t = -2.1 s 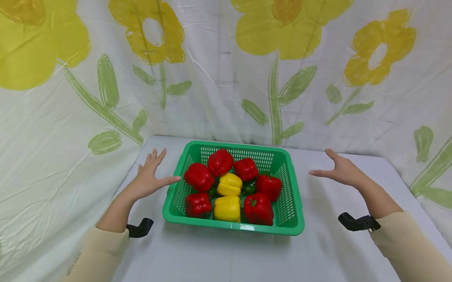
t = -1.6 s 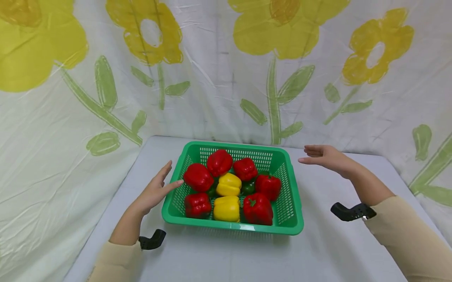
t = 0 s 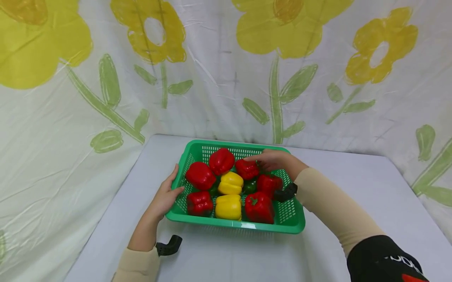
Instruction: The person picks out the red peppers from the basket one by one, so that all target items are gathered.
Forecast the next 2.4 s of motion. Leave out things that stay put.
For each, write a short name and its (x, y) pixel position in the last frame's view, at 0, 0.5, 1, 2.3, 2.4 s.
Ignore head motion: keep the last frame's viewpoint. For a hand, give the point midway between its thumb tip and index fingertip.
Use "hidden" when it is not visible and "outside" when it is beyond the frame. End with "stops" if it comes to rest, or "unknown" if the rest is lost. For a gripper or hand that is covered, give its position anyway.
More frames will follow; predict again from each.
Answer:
right hand: (247, 161) (241, 163) (239, 166) (246, 161) (248, 159)

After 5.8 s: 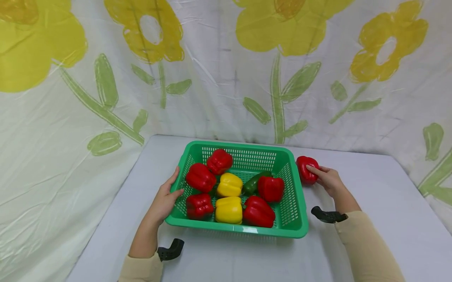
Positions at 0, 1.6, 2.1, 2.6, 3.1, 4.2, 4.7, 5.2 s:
right hand: (311, 165) (316, 162) (311, 154) (301, 148) (286, 147) (251, 150) (236, 153) (226, 152)

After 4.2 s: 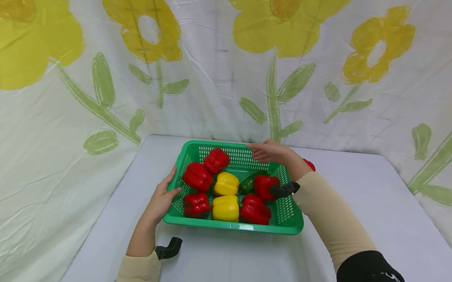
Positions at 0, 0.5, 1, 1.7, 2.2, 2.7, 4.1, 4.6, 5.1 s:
red bell pepper: (216, 161) (216, 161) (216, 161) (216, 161) (215, 163) (215, 163) (227, 157) (231, 154) (248, 152)
right hand: (248, 149) (233, 152) (223, 151) (213, 152) (209, 157) (209, 156) (222, 154) (228, 148) (245, 146)

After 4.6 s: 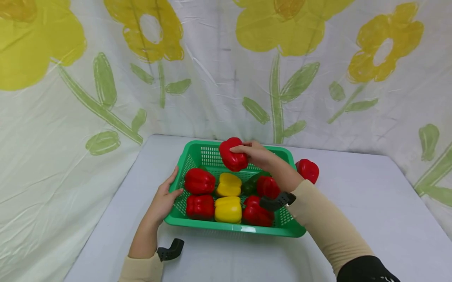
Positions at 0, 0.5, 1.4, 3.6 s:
red bell pepper: (234, 154) (250, 153) (282, 155) hidden
right hand: (231, 149) (247, 147) (281, 149) unknown

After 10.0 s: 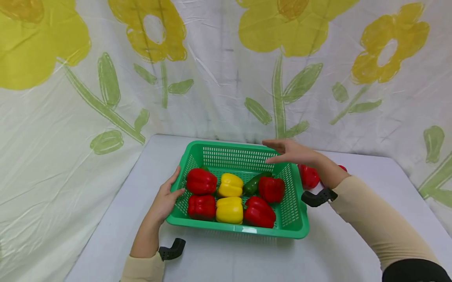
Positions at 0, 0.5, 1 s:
right hand: (262, 152) (242, 156) (218, 163)

